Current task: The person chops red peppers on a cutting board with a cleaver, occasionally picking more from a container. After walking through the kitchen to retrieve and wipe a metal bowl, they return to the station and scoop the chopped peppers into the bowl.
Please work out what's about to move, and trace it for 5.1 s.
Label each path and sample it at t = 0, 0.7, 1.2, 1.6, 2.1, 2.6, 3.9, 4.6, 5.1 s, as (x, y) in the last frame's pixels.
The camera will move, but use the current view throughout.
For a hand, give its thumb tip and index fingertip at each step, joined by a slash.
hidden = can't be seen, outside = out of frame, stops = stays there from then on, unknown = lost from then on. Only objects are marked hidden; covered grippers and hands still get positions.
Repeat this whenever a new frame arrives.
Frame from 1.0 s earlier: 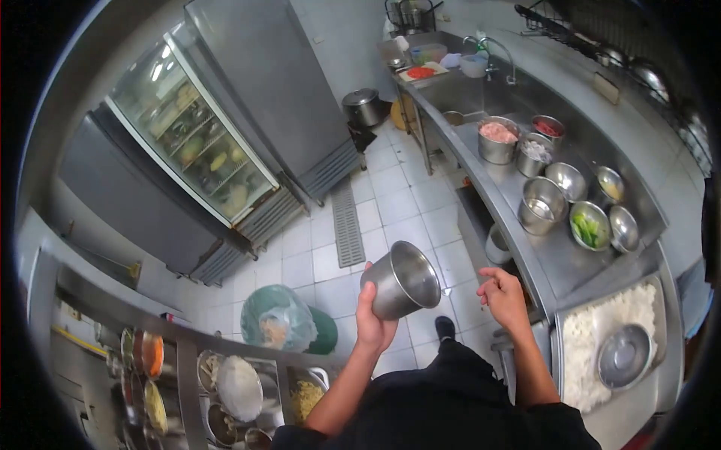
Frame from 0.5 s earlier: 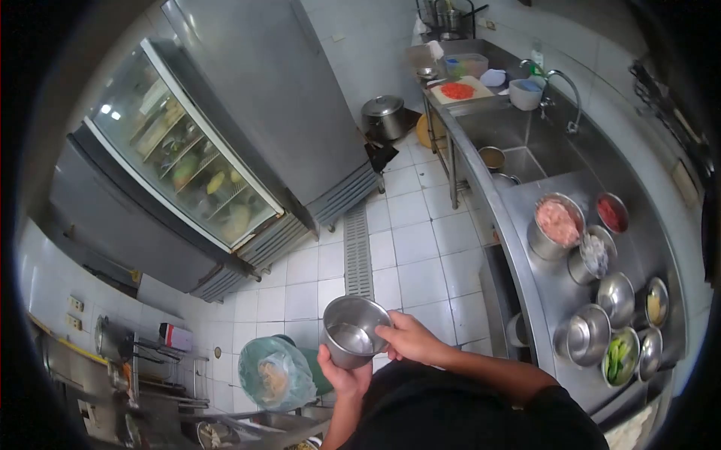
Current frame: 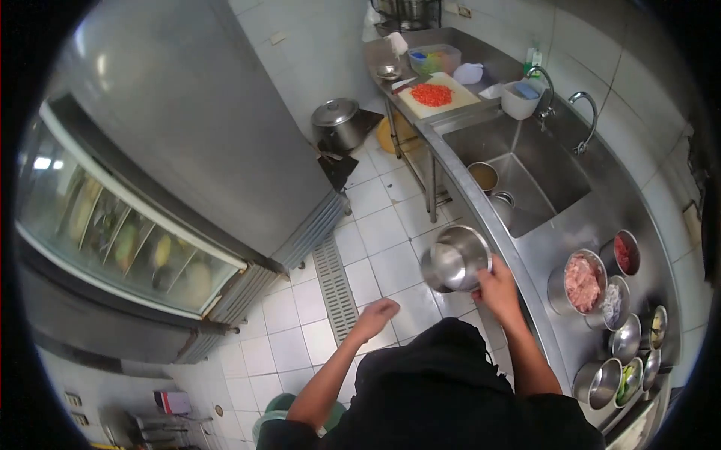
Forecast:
deep steel bowl: (456, 259) (406, 123) (401, 98) (430, 89) (478, 98) (469, 87) (469, 87) (466, 84) (438, 69)
cleaver with red handle: (404, 84) (404, 84) (404, 84) (404, 84) (404, 84) (404, 84) (427, 96) (421, 112) (419, 103)
left hand: (396, 307)/(396, 306) (388, 219)/(386, 230) (350, 179)/(352, 189) (333, 160)/(336, 169) (359, 125)/(358, 128) (395, 87)/(396, 89) (458, 77)/(456, 82) (461, 82)/(462, 83) (433, 69)/(432, 67)
right hand: (477, 268)/(473, 259) (423, 123)/(422, 121) (412, 97)/(414, 100) (440, 87)/(443, 92) (483, 98)/(485, 107) (397, 84)/(406, 84) (418, 97)/(416, 103) (416, 115)/(412, 119) (419, 103)/(416, 108)

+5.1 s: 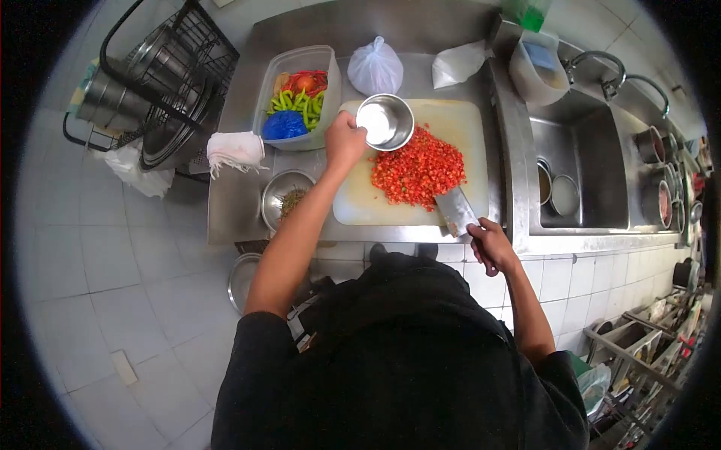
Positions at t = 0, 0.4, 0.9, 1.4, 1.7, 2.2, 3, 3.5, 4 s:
deep steel bowl: (384, 123) (381, 121) (392, 123) (378, 124) (367, 137) (358, 157) (382, 150) (371, 143) (361, 149)
cleaver with red handle: (461, 217) (464, 204) (426, 137) (473, 232) (457, 243) (444, 218) (425, 163) (476, 214) (457, 204)
chopped red peppers: (418, 169) (414, 167) (407, 172) (416, 166) (416, 166) (420, 164) (404, 176) (417, 163) (417, 163)
left hand: (361, 127)/(355, 124) (359, 124)/(353, 120) (373, 125)/(366, 123) (361, 132)/(353, 128) (349, 147)/(343, 143) (340, 166)/(333, 163) (365, 153)/(358, 153) (353, 152)/(345, 149) (343, 160)/(336, 157)
right hand: (471, 222)/(473, 231) (475, 207)/(477, 216) (442, 139)/(463, 155) (495, 254)/(494, 259) (478, 262)/(477, 268) (456, 222)/(455, 228) (440, 164)/(455, 175) (499, 232)/(498, 241) (470, 208)/(471, 216)

